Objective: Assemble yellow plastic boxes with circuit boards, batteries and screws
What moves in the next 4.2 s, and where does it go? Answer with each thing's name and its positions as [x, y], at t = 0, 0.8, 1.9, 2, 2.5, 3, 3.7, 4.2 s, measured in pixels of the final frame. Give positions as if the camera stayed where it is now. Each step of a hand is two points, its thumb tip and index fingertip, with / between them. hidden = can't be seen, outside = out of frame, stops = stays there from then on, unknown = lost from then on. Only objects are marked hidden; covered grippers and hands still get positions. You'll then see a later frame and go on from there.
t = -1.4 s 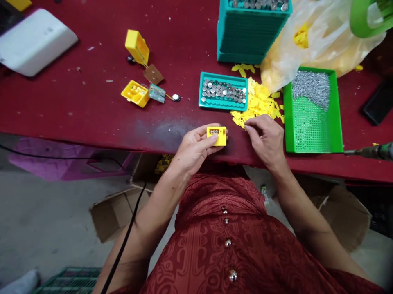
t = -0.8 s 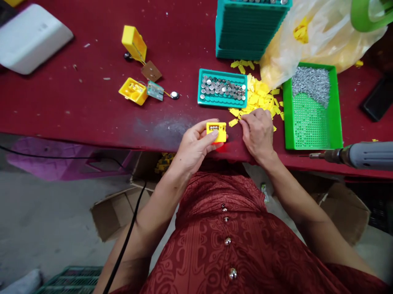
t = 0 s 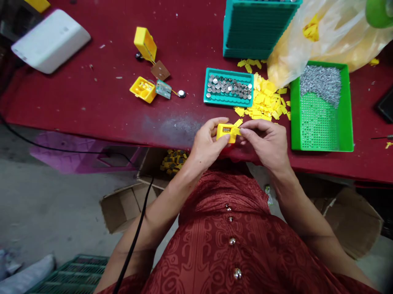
yellow plastic box: [227, 133] [229, 134] [240, 143] [240, 140] [248, 144] [259, 142] [259, 138] [260, 137]
small yellow battery cover: [236, 131] [230, 130] [239, 139] [239, 136] [248, 139] [260, 138] [259, 135] [260, 134]
left hand: [233, 136]/[228, 121] [236, 136]/[234, 121] [249, 145]/[244, 132] [249, 145]/[245, 131] [259, 150]/[252, 135] [272, 146]/[261, 131] [273, 143]/[260, 130] [272, 142]/[262, 129]
right hand: [239, 129]/[238, 129] [236, 129]/[235, 129] [244, 137]/[242, 136] [249, 136]/[244, 134] [256, 141]/[254, 141] outside outside outside/[387, 94]

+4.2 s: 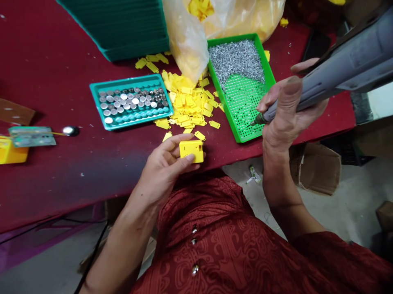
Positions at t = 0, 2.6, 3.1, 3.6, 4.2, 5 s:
yellow plastic box: [191, 151] [216, 165] [167, 203] hidden hidden hidden
yellow plastic box: [11, 151] [11, 151] [11, 151] [11, 151] [19, 154] [112, 188]
green circuit board with wired buzzer: [33, 136] [33, 136] [33, 136] [33, 136] [38, 137] [118, 168]
gray electric screwdriver: [335, 72] hidden [281, 127] stops
left hand: [203, 154]/[194, 138] [219, 161]/[230, 158] [171, 209]/[177, 201] outside [52, 162]/[21, 138] [93, 182]/[120, 166]

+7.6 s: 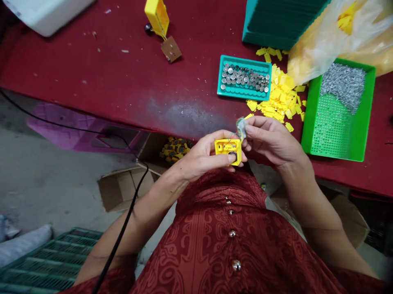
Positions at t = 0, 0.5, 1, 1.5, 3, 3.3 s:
yellow plastic box: [228, 151] [216, 146] [220, 155] [222, 154] [260, 141] [265, 143]
green circuit board with wired buzzer: [241, 128] [215, 156] [208, 176] [215, 160] [266, 143] [274, 142]
gray electric screwdriver: [362, 179] [362, 179] [362, 179] [362, 179] hidden outside
left hand: [245, 159]/[237, 144] [229, 148]/[226, 138] [223, 161]/[230, 145] [226, 170]/[234, 141] [266, 148]/[263, 129] [276, 144]/[267, 135]
right hand: [243, 128]/[242, 131] [231, 156]/[224, 157] [228, 169]/[224, 174] [231, 153]/[223, 153] unknown

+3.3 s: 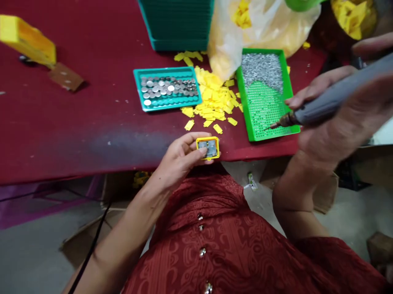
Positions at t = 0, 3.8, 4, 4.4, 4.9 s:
yellow plastic box: [208, 148] [176, 154] [165, 154] [147, 146] [143, 139]
green circuit board with wired buzzer: [208, 148] [175, 155] [158, 152] hidden hidden
gray electric screwdriver: [341, 96] [324, 129] stops
left hand: [216, 147]/[212, 138] [182, 152]/[185, 139] [178, 155]/[178, 138] [141, 138]/[152, 130] [133, 130]/[147, 128]

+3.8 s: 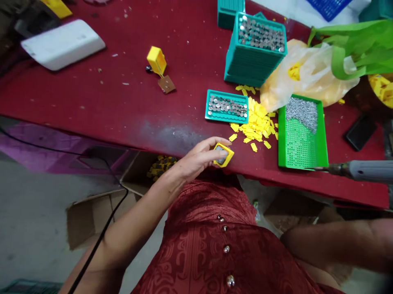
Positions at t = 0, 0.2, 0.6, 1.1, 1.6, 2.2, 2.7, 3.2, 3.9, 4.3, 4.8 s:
yellow plastic box: [223, 155] [214, 153] [203, 142] [203, 137] [202, 139] [205, 140] [209, 154] [211, 151] [203, 145] [205, 145] [214, 140]
green circuit board with wired buzzer: [222, 155] [210, 149] hidden hidden hidden hidden hidden hidden hidden hidden hidden
silver button batteries: hidden hidden hidden hidden hidden [205, 135] [209, 140] [212, 145] [206, 142] [203, 140] [213, 136]
silver button battery: hidden hidden hidden hidden hidden hidden hidden hidden hidden [228, 102] [219, 135]
left hand: [231, 155]/[230, 146] [228, 156]/[224, 144] [206, 136]/[208, 132] [202, 129]/[207, 130] [205, 133]/[207, 129] [206, 132]/[210, 134] [209, 138]/[218, 150] [206, 140]/[221, 143] [204, 139]/[210, 136] [203, 141]/[210, 135] [216, 136]/[216, 129]

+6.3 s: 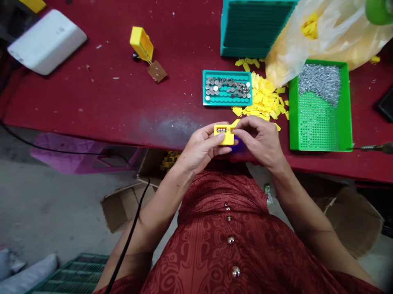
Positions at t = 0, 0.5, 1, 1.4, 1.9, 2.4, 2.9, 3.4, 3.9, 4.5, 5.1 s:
yellow plastic box: [223, 135] [212, 130] [212, 128] [219, 128] [225, 127] [223, 131] [218, 134] [237, 146] [252, 140] [261, 139] [264, 137]
gray electric screwdriver: [384, 148] [384, 148] [384, 148] [384, 148] [384, 148] [384, 148] [384, 148] [384, 148] hidden outside outside
small yellow battery cover: hidden [235, 124] [237, 120] [229, 124] [226, 125] [223, 127] [218, 130] [237, 142] [251, 136] [260, 136] [263, 134]
silver button batteries: [220, 131] [208, 126] [208, 125] [216, 125] hidden hidden hidden hidden hidden hidden hidden
silver button battery: [223, 131] [212, 126] [212, 125] [220, 125] hidden hidden hidden hidden hidden hidden hidden
left hand: [229, 135]/[230, 126] [220, 131]/[216, 122] [218, 129]/[213, 118] [224, 130]/[219, 117] [232, 130]/[227, 115] [223, 121]/[224, 120] [218, 126]/[221, 124] [244, 155]/[241, 136] [264, 148]/[253, 130] [274, 147]/[261, 131] [276, 138]/[262, 129]
right hand: [232, 132]/[233, 134] [241, 120]/[236, 121] [239, 119]/[234, 121] [230, 122]/[232, 120] [229, 125]/[229, 125] [224, 126]/[232, 125] [221, 130]/[222, 127] [235, 144]/[236, 141] outside outside outside/[389, 103]

